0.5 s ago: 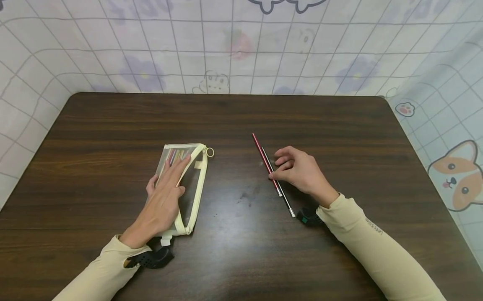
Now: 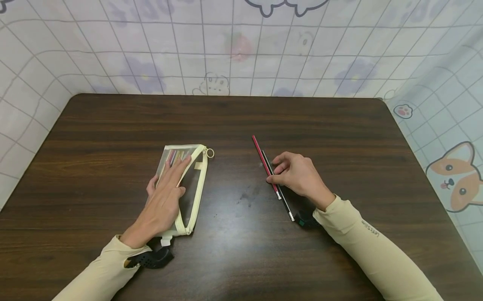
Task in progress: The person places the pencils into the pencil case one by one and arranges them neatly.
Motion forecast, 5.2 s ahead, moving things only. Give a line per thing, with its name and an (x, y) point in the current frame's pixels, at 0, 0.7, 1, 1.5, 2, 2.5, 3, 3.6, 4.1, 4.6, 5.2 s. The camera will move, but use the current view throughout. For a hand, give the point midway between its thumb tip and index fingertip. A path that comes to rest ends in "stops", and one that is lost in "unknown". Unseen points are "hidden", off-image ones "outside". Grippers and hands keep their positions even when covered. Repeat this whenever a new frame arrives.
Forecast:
black pencil: (278, 186) (279, 184) (279, 184) (277, 183) (263, 184) (238, 182) (213, 183) (193, 181) (186, 185) hidden hidden
right hand: (269, 171) (270, 173) (271, 171) (271, 169) (258, 170) (238, 168) (217, 168) (199, 168) (189, 176) stops

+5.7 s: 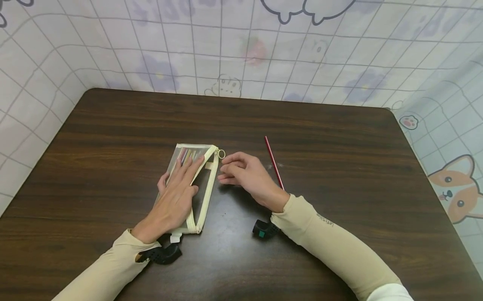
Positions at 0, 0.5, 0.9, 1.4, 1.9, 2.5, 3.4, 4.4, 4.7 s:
red pencil: (276, 168) (276, 168) (276, 168) (276, 168) (276, 168) (287, 168) (287, 166) (270, 172) (266, 171)
right hand: (223, 165) (257, 151) (272, 149) (274, 155) (273, 158) (276, 161) (276, 158) (264, 163) (262, 163)

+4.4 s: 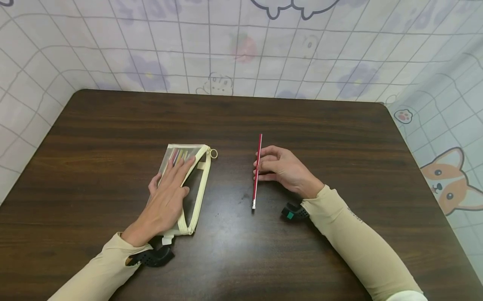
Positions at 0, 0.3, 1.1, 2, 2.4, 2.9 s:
red pencil: (257, 171) (254, 171) (220, 172) (193, 181) (192, 182) hidden
right hand: (257, 161) (255, 161) (225, 162) (196, 177) (194, 179) (203, 172)

